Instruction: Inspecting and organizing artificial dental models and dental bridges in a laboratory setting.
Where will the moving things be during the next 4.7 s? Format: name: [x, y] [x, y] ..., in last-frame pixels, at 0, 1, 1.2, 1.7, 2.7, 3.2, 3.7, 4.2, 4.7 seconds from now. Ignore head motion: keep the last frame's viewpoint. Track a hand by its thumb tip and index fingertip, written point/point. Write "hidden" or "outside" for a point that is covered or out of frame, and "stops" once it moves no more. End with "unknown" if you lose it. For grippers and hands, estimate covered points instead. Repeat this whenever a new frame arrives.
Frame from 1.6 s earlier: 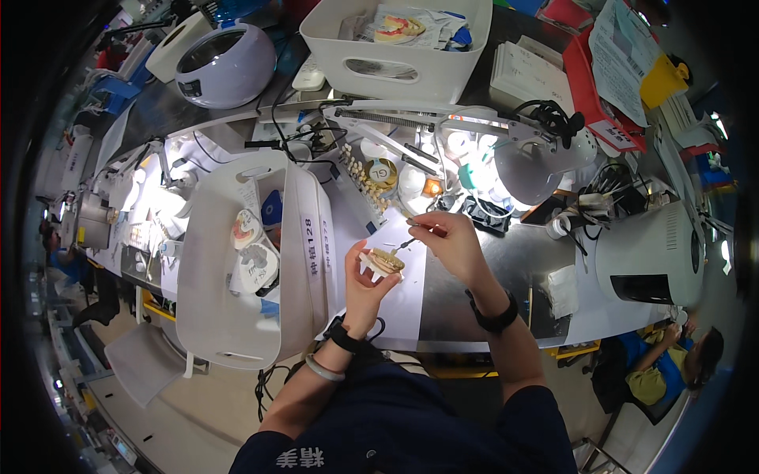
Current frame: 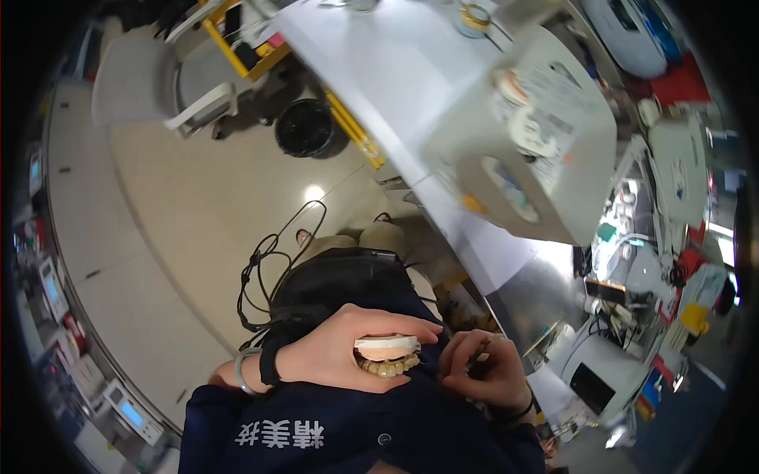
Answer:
dental model with yellowish bridge on white base: [387, 354] [185, 365] [188, 373] [203, 407] [197, 406] [247, 371] [236, 335] [151, 384] [140, 439]
tooth shade tab with metal stem: [477, 353] [187, 359] [188, 367] [187, 393] [160, 358] [526, 281] hidden hidden hidden
left hand: [400, 381]/[429, 343] [204, 376]/[173, 356] [200, 382]/[178, 360] [212, 416]/[201, 400] [207, 424]/[203, 401] [232, 377]/[257, 356] [181, 321]/[226, 293] [149, 394]/[139, 382] [144, 442]/[145, 443]
right hand: [443, 384]/[455, 375] [192, 368]/[192, 359] [192, 373]/[189, 362] [184, 385]/[178, 380] [159, 344]/[148, 341] [519, 287]/[526, 276] [538, 243]/[533, 248] [158, 396]/[126, 368] [142, 442]/[136, 435]

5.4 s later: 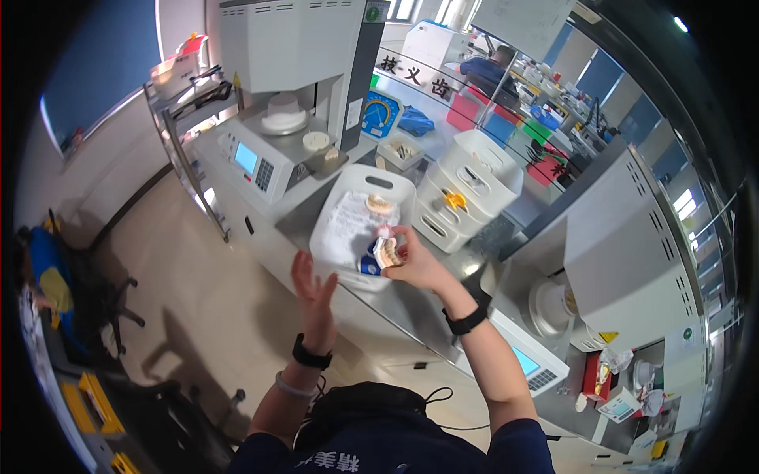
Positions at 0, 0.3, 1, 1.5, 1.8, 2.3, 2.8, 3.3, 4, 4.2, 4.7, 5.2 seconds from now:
dental model with yellowish bridge on white base: [388, 251] [337, 232] [333, 227] [411, 423] outside outside hidden hidden hidden hidden hidden hidden
single white tray with paperwork and two blue plates: [362, 225] [362, 225] [355, 235] [419, 363] outside outside hidden hidden hidden hidden hidden hidden
left hand: [339, 278]/[304, 253] [321, 258]/[326, 257] [310, 296]/[309, 296] [330, 389]/[337, 388] [418, 464]/[419, 461] outside unknown
right hand: [384, 274]/[393, 232] [345, 254]/[339, 223] [430, 388]/[437, 378] outside outside outside unknown

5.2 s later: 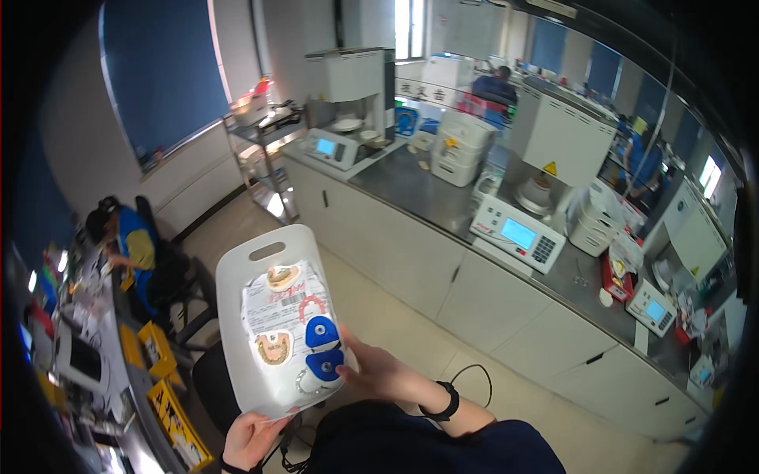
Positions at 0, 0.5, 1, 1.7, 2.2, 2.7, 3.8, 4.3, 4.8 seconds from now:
dental model with yellowish bridge on white base: [274, 347] [375, 195] [389, 160] [402, 145] [402, 145] [402, 145] hidden hidden hidden
single white tray with paperwork and two blue plates: [282, 320] [387, 184] [399, 154] [410, 140] [410, 140] [410, 140] hidden hidden hidden
tall stack of white trays with yellow clip: [460, 148] [460, 148] [460, 148] [466, 142] [459, 153] [459, 153] [444, 170] [449, 220] [408, 461]
dental model with pink gums and full-arch bridge: hidden hidden hidden [450, 157] [436, 172] [436, 172] [414, 176] [419, 246] [422, 388]
left hand: [264, 420]/[276, 395] [354, 228]/[367, 225] [362, 192]/[371, 199] [353, 172]/[355, 185] [408, 158]/[411, 149] [421, 140]/[425, 139] unknown
right hand: [339, 370]/[342, 319] [413, 219]/[417, 215] [466, 139]/[475, 126] [457, 156]/[459, 156] [449, 159]/[451, 152] [439, 179]/[438, 163] [467, 188]/[463, 194] [455, 238]/[457, 231] outside

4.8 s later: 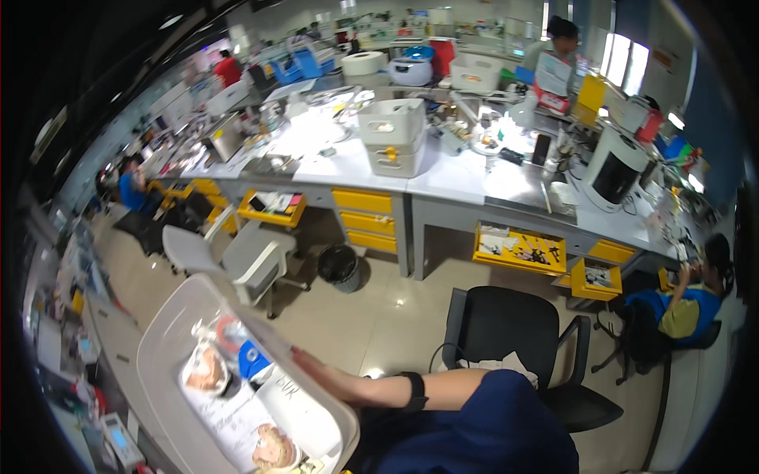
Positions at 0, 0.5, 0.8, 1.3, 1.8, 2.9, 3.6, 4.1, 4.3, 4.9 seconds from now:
tall stack of white trays with yellow clip: [243, 385] [425, 211] [465, 180] [445, 164] [438, 135] [437, 117] stops
dental model with pink gums and full-arch bridge: [274, 449] [393, 249] [443, 208] [431, 192] [425, 162] [512, 131] [515, 174] stops
small clear plastic bag of parts: hidden [389, 282] [411, 244] [431, 209] [426, 174] [430, 148] [430, 148] [425, 158] [427, 145] [431, 104]
right hand: [294, 355]/[289, 350] [458, 246]/[443, 242] [484, 200]/[474, 203] [469, 192]/[461, 197] [473, 137]/[478, 132] [505, 142]/[509, 129] [516, 165]/[529, 150] [435, 157]/[434, 159] [430, 156]/[428, 156] [434, 108]/[432, 99]

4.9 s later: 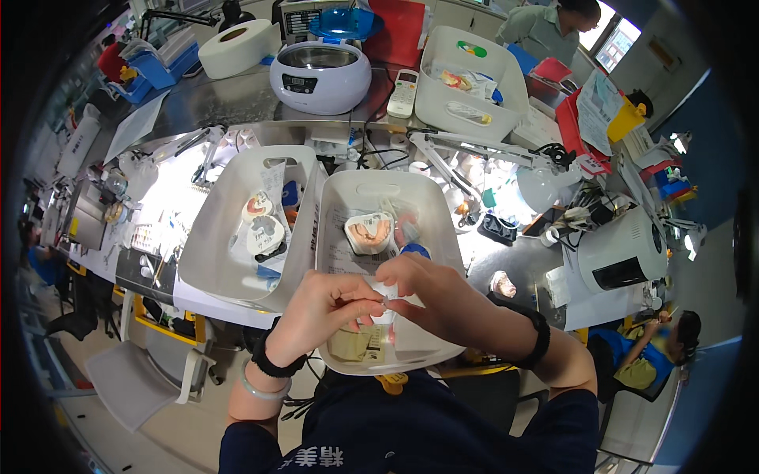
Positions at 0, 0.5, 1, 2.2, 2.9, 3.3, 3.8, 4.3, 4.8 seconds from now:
left hand: [378, 304]/[377, 304] [382, 305]/[377, 298] [386, 311]/[383, 302] [358, 307]/[361, 298] [365, 306]/[369, 299] [363, 304]/[367, 296] [366, 301]/[367, 295] [359, 297]/[361, 289] [361, 298]/[366, 294]
right hand: [392, 306]/[386, 285] [394, 302]/[395, 290] [396, 304]/[402, 300] [383, 302]/[378, 300] [394, 294]/[377, 289] [387, 299]/[375, 289] [391, 295]/[379, 286] [394, 278]/[373, 280] [383, 282]/[375, 295]

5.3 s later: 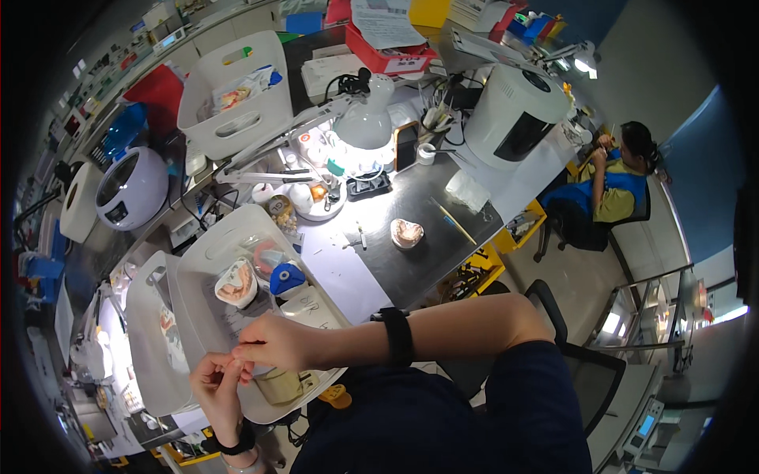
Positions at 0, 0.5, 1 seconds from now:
small clear plastic bag of parts: [236, 359] [256, 371] hidden
left hand: [237, 357]/[239, 360] [250, 373]/[245, 371] [269, 399]/[262, 391]
right hand: [238, 353]/[253, 365] [428, 263]/[417, 261] [436, 226]/[428, 223]

